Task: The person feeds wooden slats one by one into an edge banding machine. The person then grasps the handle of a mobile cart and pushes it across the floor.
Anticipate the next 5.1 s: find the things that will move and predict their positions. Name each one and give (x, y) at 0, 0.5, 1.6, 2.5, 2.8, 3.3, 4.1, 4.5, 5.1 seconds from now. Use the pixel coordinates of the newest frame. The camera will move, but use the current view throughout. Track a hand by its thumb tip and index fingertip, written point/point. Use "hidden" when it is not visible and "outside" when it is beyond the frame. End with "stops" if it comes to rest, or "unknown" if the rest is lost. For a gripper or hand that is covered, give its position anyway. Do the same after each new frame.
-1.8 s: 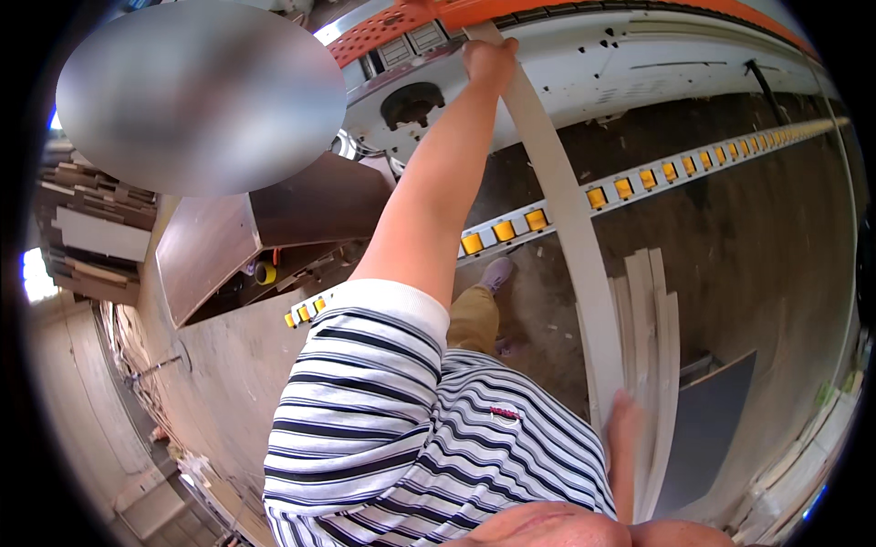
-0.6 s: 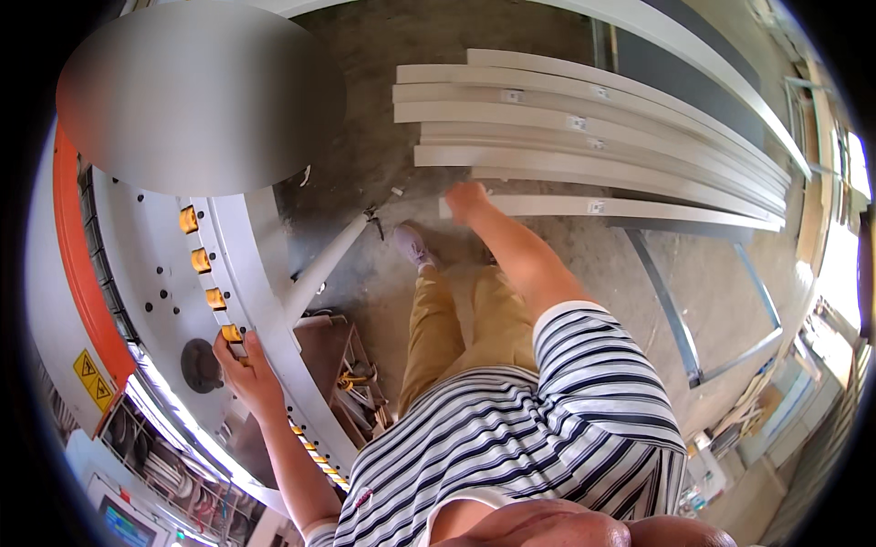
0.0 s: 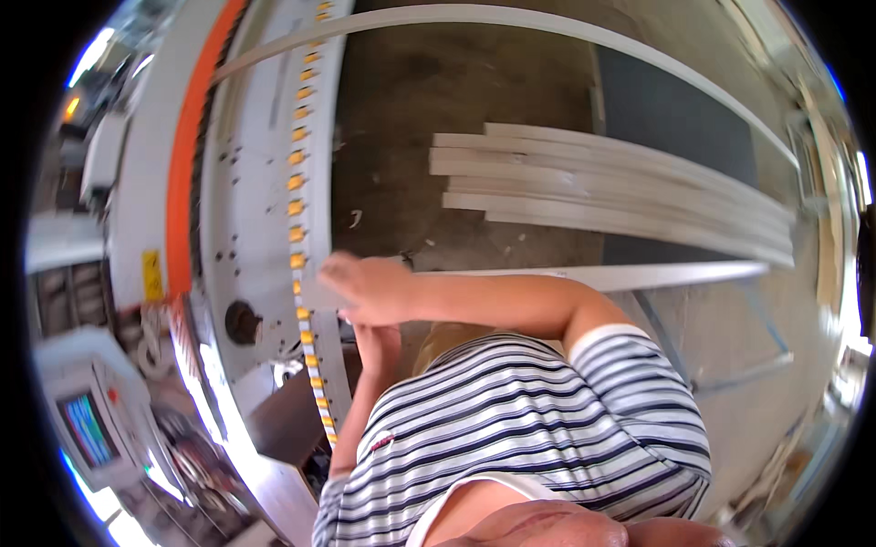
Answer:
long pale wooden slat: (575, 276) (426, 313) (380, 304) (383, 256) (408, 217) outside stops
long pale wooden slat: hidden hidden hidden hidden hidden (580, 212) (580, 247) (481, 297) (422, 294)
left hand: (365, 297)/(375, 284) (243, 288)/(242, 312) (223, 282)/(226, 299) (220, 251)/(220, 271) (228, 221)/(227, 230) (318, 262)/(295, 253) (308, 266)/(283, 260) (308, 287)/(315, 276) (234, 282)/(236, 306)
right hand: (365, 314)/(353, 283) (570, 298)/(575, 287) (527, 296)/(548, 292) (528, 244)/(553, 252) (516, 195)/(541, 205) (492, 252)/(490, 234) (497, 256)/(493, 231) (393, 310)/(384, 271) (556, 297)/(570, 286)

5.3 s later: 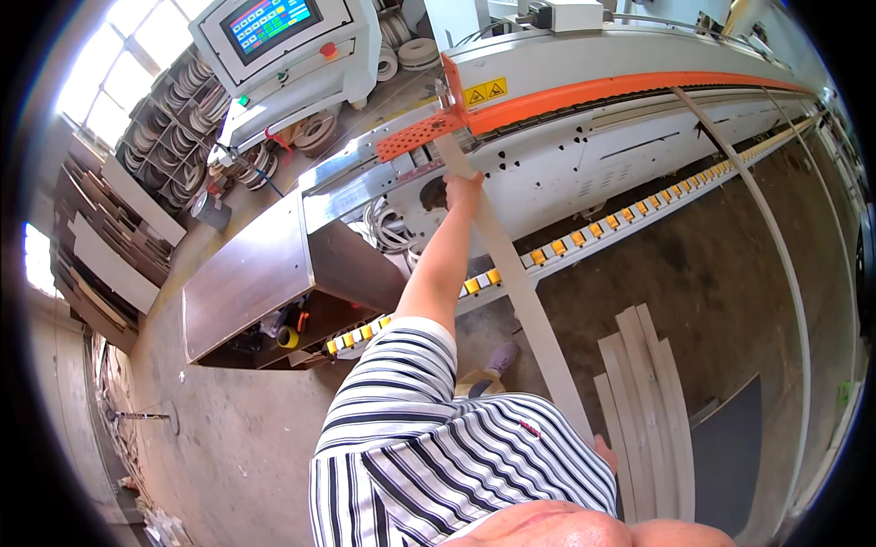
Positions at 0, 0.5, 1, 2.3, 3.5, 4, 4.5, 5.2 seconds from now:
long pale wooden slat: (543, 342) (538, 327) (543, 332) (800, 225) stops
long pale wooden slat: hidden hidden hidden (643, 447) (628, 441) (559, 410) (548, 362) (549, 340)
left hand: (479, 175)/(451, 181) (472, 168)/(450, 172) (475, 166)/(453, 167) (548, 257)/(543, 225) (571, 296)/(578, 296) (464, 181)/(468, 195) (470, 181)/(439, 188) (478, 168)/(455, 171)
right hand: (579, 441)/(591, 445) (582, 424)/(585, 433) (581, 423)/(590, 435) (573, 398)/(585, 391) (615, 328)/(609, 334) (582, 461)/(580, 463) (588, 455)/(594, 468) (585, 436)/(592, 450)

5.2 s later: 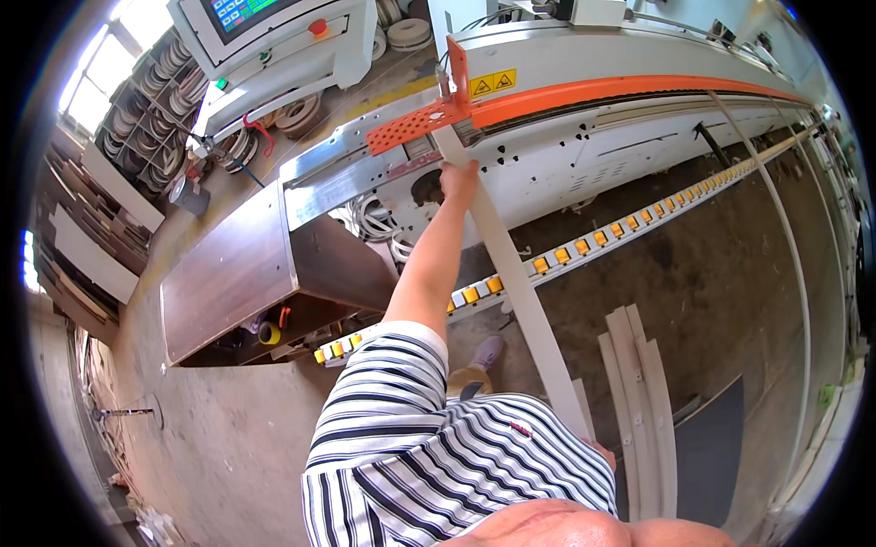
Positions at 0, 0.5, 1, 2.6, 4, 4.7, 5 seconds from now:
long pale wooden slat: (542, 342) (550, 343) (564, 327) (788, 251) stops
long pale wooden slat: (584, 408) hidden hidden (587, 498) (537, 344) (535, 335) (540, 341)
left hand: (476, 163)/(449, 163) (476, 160)/(451, 160) (487, 152)/(461, 152) (557, 254)/(561, 227) (477, 168)/(448, 174) (470, 156)/(451, 161) (471, 154)/(455, 160)
right hand: (579, 442)/(584, 453) (590, 438)/(591, 454) (609, 429)/(605, 449) (549, 419)/(556, 412) (575, 456)/(582, 465) (576, 442)/(583, 455) (580, 442)/(586, 454)

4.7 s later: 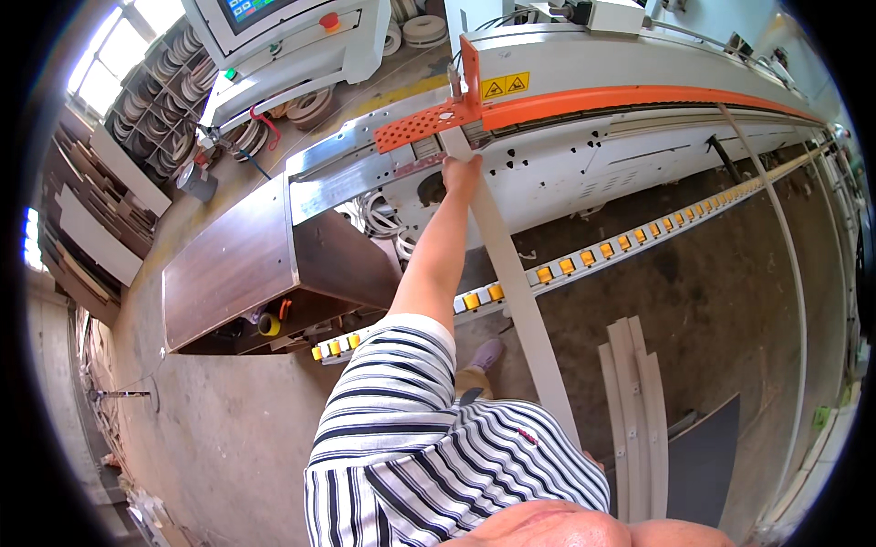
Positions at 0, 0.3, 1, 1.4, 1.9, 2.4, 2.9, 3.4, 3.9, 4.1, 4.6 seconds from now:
long pale wooden slat: (535, 342) (540, 348) (550, 363) (595, 367) (640, 386) stops
long pale wooden slat: (661, 421) (661, 421) (661, 421) (661, 421) (661, 421) (645, 444) (630, 465) (633, 476) (602, 476) (556, 443) (534, 398)
left hand: (479, 158)/(459, 161) (479, 156)/(463, 161) (494, 152)/(479, 159) (542, 164)/(537, 157) (572, 256)/(557, 237) (553, 243)/(542, 217) (558, 245)/(547, 221) (566, 299)/(571, 276) (488, 290)/(506, 296) (402, 218)/(418, 222) (443, 196)/(409, 203)
right hand: (569, 452)/(575, 465) (573, 453)/(578, 465) (599, 448)/(592, 465) (641, 428)/(633, 446) (592, 417)/(603, 413) (647, 389)/(653, 389) (602, 405)/(609, 407) (620, 429)/(621, 435) (563, 395)/(567, 400) (573, 467)/(572, 470) (568, 484)/(578, 491)

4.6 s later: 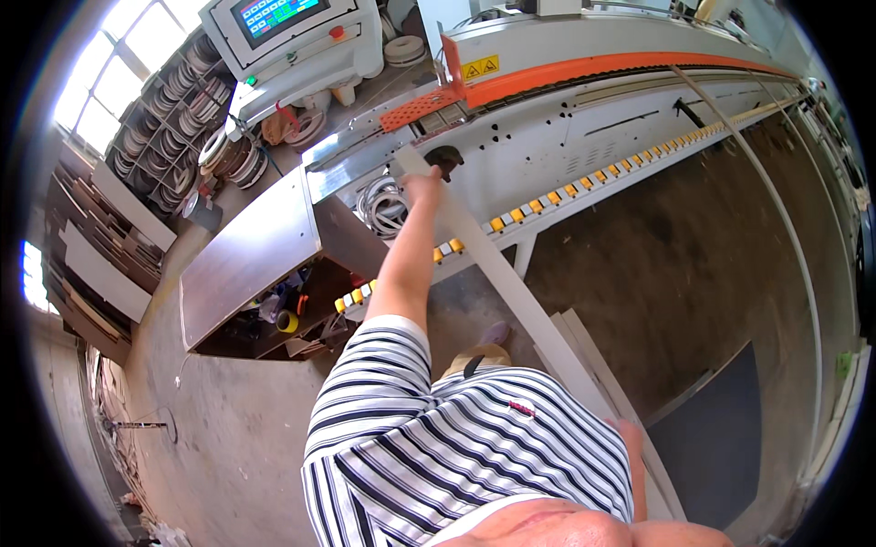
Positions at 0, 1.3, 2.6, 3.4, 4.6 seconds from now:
long pale wooden slat: (550, 342) (543, 247) (721, 129) stops
long pale wooden slat: hidden hidden (621, 420) (649, 387) (546, 288)
left hand: (438, 167)/(409, 180) (467, 133)/(451, 140) (530, 225)/(523, 198) (546, 300)/(539, 279) (468, 143)/(447, 152)
right hand: (601, 422)/(613, 433) (600, 369)/(610, 385) (577, 372)/(586, 362) (592, 335)/(609, 319) (590, 359)/(598, 372)

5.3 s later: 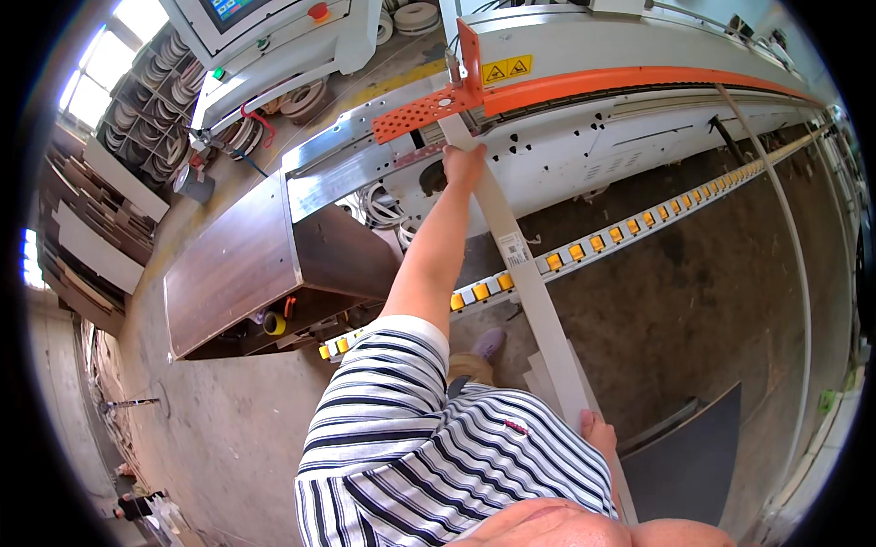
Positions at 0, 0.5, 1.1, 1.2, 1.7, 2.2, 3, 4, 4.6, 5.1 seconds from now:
long pale wooden slat: (553, 342) (579, 309) (811, 270) stops
long pale wooden slat: (606, 457) (606, 457) (606, 457) (606, 457) (606, 457) (602, 455) (643, 462) (556, 359) (570, 343) (606, 398)
left hand: (482, 147)/(458, 150) (499, 141)/(475, 144) (559, 150)/(543, 161) (558, 221)/(546, 206) (525, 272)/(517, 243) (522, 268)/(511, 246) (487, 251)/(496, 252) (482, 152)/(464, 158) (501, 146)/(484, 147) (466, 140)/(455, 143)
right hand: (583, 411)/(587, 420) (604, 401)/(604, 414) (632, 381)/(647, 375) (592, 393)/(607, 386) (552, 405)/(556, 401) (549, 408)/(554, 403) (544, 378)/(565, 356) (583, 427)/(592, 434) (587, 420)/(594, 427) (574, 414)/(575, 427)

